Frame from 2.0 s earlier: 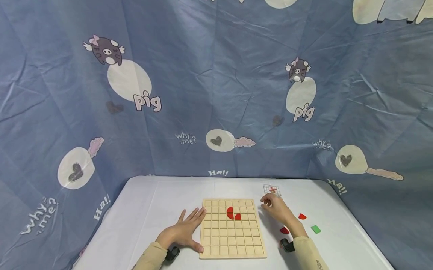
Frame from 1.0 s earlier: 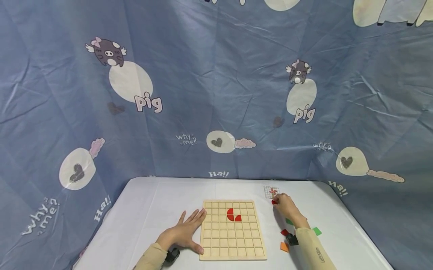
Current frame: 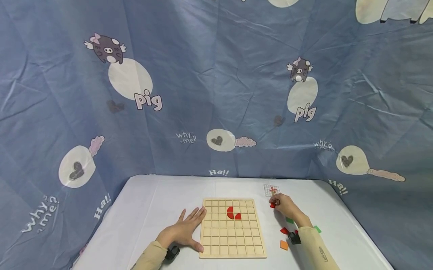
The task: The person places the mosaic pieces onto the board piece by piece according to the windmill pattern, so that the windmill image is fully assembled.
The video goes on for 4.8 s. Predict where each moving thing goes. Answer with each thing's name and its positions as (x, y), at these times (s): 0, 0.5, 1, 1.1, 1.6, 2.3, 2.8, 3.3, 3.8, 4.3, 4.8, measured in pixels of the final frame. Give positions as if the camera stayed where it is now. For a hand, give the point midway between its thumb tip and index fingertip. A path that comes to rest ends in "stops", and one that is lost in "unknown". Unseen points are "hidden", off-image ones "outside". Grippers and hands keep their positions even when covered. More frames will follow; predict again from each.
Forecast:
red quarter-circle mosaic piece: (273, 205) (272, 206) (274, 205) (273, 205) (276, 202) (264, 206) (249, 214) (244, 216) stops
right hand: (269, 205) (268, 205) (269, 206) (269, 206) (268, 206) (258, 207) (243, 214) (239, 216) (238, 216) (239, 216) (254, 207)

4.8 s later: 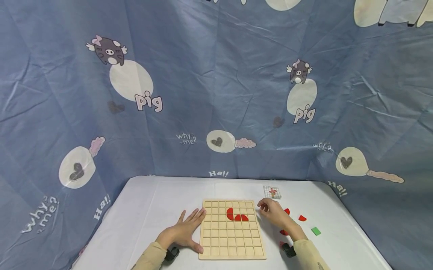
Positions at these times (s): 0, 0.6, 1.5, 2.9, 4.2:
red quarter-circle mosaic piece: (287, 211) (288, 210) (282, 210) (280, 211) (278, 210)
right hand: (254, 208) (281, 210) (279, 211) (276, 209) (274, 212)

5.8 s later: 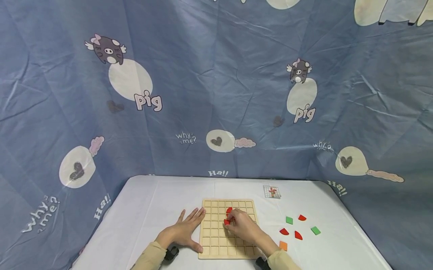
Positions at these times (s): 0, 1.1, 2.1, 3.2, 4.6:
red quarter-circle mosaic piece: (284, 232) (284, 232) (284, 232) (283, 231) (275, 219)
right hand: (222, 223) (217, 223) (228, 221) (279, 231) (271, 215)

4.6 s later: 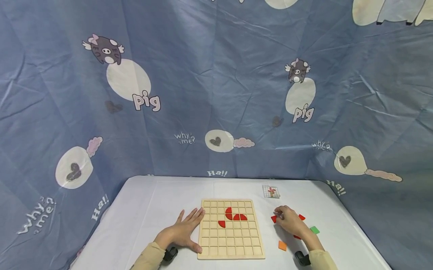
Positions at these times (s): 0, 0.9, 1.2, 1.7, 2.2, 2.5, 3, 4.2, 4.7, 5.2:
red quarter-circle mosaic piece: (274, 219) (274, 218) (274, 218) (268, 214) (250, 216) (241, 219) (232, 223) stops
right hand: (270, 215) (269, 219) (268, 219) (263, 214) (245, 217) (235, 220) (226, 224) (224, 224) (225, 224) (244, 216)

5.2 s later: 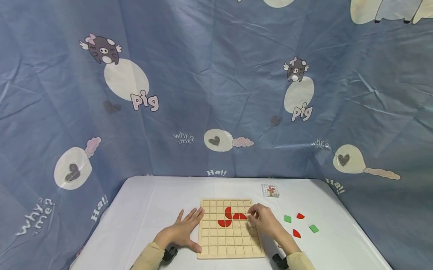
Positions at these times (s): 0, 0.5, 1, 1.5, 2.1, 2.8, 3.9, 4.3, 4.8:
red quarter-circle mosaic piece: (300, 216) (300, 216) (300, 215) (298, 214) (297, 214) (295, 213) (297, 213) (298, 213) (284, 211)
right hand: (244, 215) (283, 210) (294, 215) (295, 217) (293, 215) (294, 212) (294, 215) (294, 215) (279, 212)

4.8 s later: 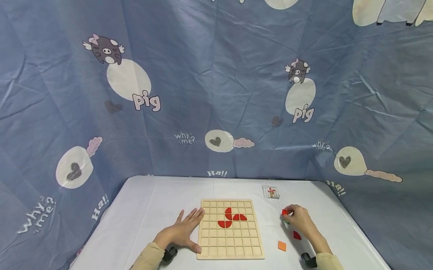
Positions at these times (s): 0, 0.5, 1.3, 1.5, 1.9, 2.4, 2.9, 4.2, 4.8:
red quarter-circle mosaic piece: (285, 212) (256, 218) (236, 226) stops
right hand: (279, 213) (251, 219) (234, 227) (232, 227) (232, 226) (231, 225) (233, 223) (294, 236) (290, 234)

